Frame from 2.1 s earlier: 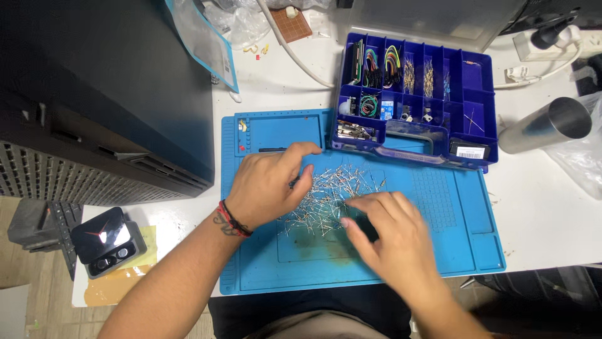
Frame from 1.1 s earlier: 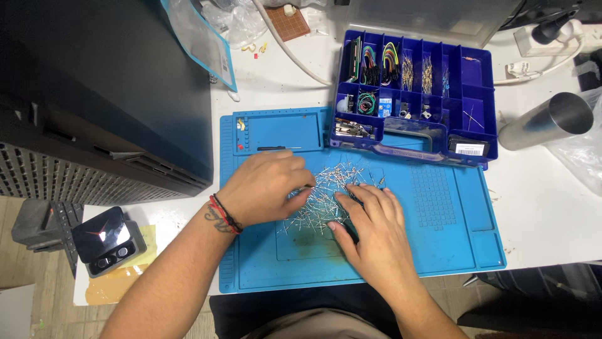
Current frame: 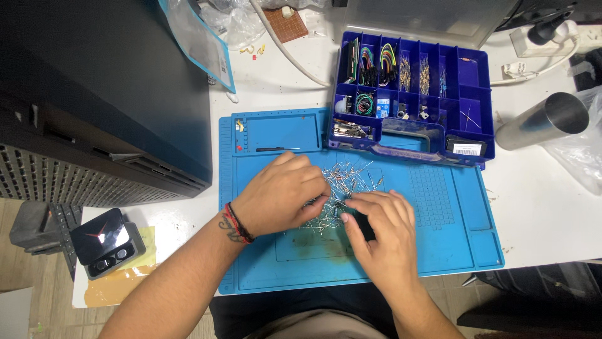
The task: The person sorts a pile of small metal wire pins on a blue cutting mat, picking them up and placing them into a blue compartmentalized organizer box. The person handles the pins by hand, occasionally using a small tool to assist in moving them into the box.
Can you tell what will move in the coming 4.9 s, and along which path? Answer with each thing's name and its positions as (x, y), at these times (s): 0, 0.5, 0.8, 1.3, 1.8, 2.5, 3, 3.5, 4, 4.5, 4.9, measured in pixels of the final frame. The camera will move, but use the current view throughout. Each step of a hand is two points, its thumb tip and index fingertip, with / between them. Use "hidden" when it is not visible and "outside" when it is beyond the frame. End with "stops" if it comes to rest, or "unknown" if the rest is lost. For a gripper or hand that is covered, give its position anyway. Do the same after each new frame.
small resistor with thin wire leads: (335, 200) (338, 207) (342, 208) (344, 210) (348, 201) (347, 207) (374, 173) (424, 71) hidden hidden hidden
left hand: (324, 196)/(320, 198) (335, 210)/(327, 203) (337, 209)/(328, 207) (332, 202)/(335, 208) (343, 203)/(344, 196) (343, 202)/(340, 206) (325, 176)/(325, 177) (319, 175)/(326, 172) (311, 201)/(308, 196) (314, 171)/(312, 171) (315, 170)/(319, 166)
right hand: (344, 215)/(346, 205) (344, 212)/(344, 212) (345, 214)/(350, 211) (350, 215)/(352, 214) (338, 219)/(354, 203) (358, 209)/(358, 211) (390, 165)/(387, 173) (426, 78)/(431, 75) (350, 135)/(354, 134) (322, 176)/(320, 164) (326, 166)/(324, 164)

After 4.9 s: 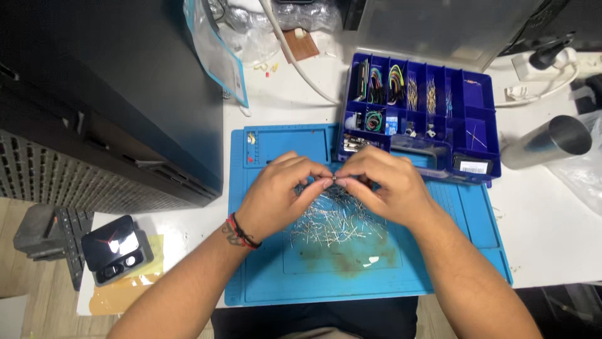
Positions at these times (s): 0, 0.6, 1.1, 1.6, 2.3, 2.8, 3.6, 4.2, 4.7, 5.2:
small resistor with thin wire leads: (334, 178) (336, 178) (338, 178) (334, 177) (337, 182) (337, 181) (339, 179) (431, 98) hidden hidden
left hand: (327, 183)/(330, 178) (330, 180)/(334, 174) (328, 178)/(334, 174) (331, 178)/(332, 169) (332, 184)/(336, 181) (330, 181)/(337, 181) (329, 179)/(334, 180) (329, 182)/(336, 177) (318, 197)/(316, 196) (302, 180)/(311, 178)
right hand: (337, 179)/(336, 177) (337, 175)/(339, 177) (340, 177)/(342, 177) (335, 173)/(337, 173) (339, 177)/(340, 181) (338, 179)/(338, 180) (344, 174)/(345, 174) (426, 102)/(439, 87) (370, 144)/(368, 130) (330, 213)/(332, 200)

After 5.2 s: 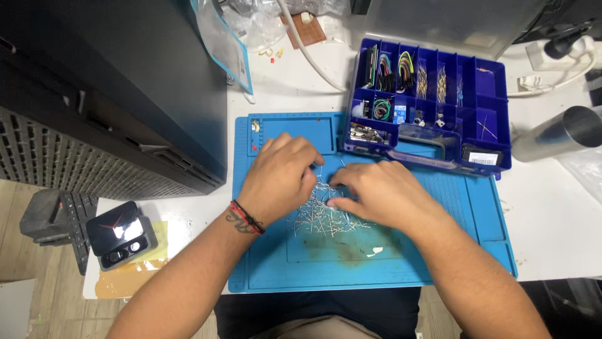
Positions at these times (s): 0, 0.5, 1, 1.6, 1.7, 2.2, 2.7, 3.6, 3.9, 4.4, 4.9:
small resistor with thin wire leads: hidden (335, 163) (336, 160) (335, 161) (333, 163) (339, 158) (338, 160) (337, 160) (338, 168) stops
left hand: (307, 168)/(316, 167) (332, 175)/(336, 161) (336, 172)/(337, 156) (331, 164)/(334, 162) (330, 165)/(332, 165) (326, 163)/(338, 158) (329, 163)/(335, 158) (331, 161)/(339, 155) (336, 168)/(341, 165) (336, 165)/(341, 165) (336, 164)/(340, 159)
right hand: (335, 203)/(337, 189) (339, 164)/(338, 161) (340, 158)/(339, 156) (341, 160)/(340, 159) (338, 163)/(338, 163) (348, 154)/(347, 154) (343, 160)/(349, 156) (341, 161)/(342, 154) (339, 170)/(343, 168) (348, 169)/(355, 166) (339, 169)/(344, 167)

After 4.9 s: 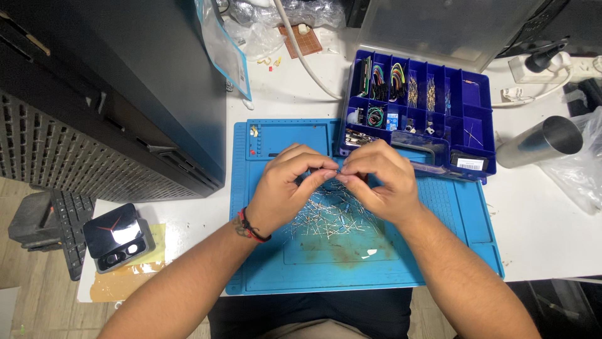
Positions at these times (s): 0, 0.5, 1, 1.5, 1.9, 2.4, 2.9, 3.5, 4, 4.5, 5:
small resistor with thin wire leads: (339, 172) (337, 174) (338, 175) (340, 172) (341, 174) (341, 178) (340, 183) (343, 185) (342, 183) (339, 181) (339, 178)
left hand: (334, 169)/(338, 164) (333, 171)/(337, 169) (331, 172)/(337, 169) (330, 169)/(338, 165) (333, 173)/(339, 170) (337, 177)/(337, 175) (336, 181)/(335, 179) (339, 183)/(338, 182) (337, 181)/(338, 177) (334, 179)/(336, 177) (327, 174)/(328, 173)
right hand: (336, 174)/(341, 172) (332, 175)/(339, 175) (334, 174)/(340, 178) (336, 172)/(343, 176) (336, 172)/(344, 176) (338, 177)/(344, 181) (336, 181)/(345, 185) (342, 181)/(349, 187) (338, 180)/(346, 184) (338, 180)/(345, 183) (348, 171)/(348, 178)

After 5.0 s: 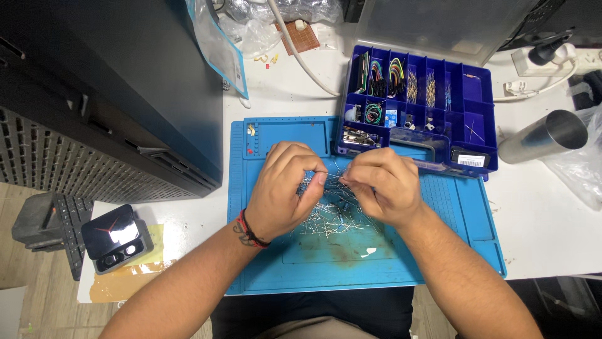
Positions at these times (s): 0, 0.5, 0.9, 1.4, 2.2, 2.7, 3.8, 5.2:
small resistor with thin wire leads: (335, 176) (334, 174) (335, 170) (334, 173) (335, 169) (335, 167) (333, 163) (338, 159)
left hand: (322, 172)/(324, 172) (322, 171)/(323, 170) (327, 172)/(328, 167) (327, 173)/(326, 174) (326, 171)/(327, 171) (328, 168)/(333, 165) (326, 168)/(329, 165) (322, 160)/(331, 158)
right hand: (344, 170)/(344, 176) (337, 174)/(341, 173) (341, 166)/(344, 167) (343, 165)/(340, 172) (336, 168)/(339, 155) (339, 163)/(339, 163) (339, 157)/(335, 159) (330, 176)/(342, 133)

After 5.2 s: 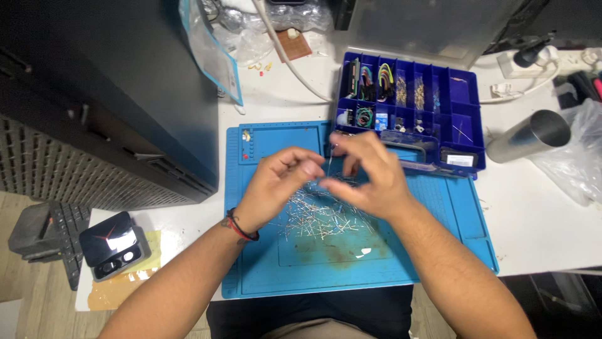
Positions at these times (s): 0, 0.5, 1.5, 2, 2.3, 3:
left hand: (315, 163)/(324, 161) (315, 164)/(324, 167) (283, 143)/(279, 139) (296, 154)/(284, 150) (295, 156)/(285, 155) (292, 182)/(291, 183)
right hand: (324, 178)/(333, 137) (409, 101)/(433, 53) (294, 207)/(286, 178) (301, 210)/(305, 190) (309, 201)/(308, 185) (313, 195)/(320, 194)

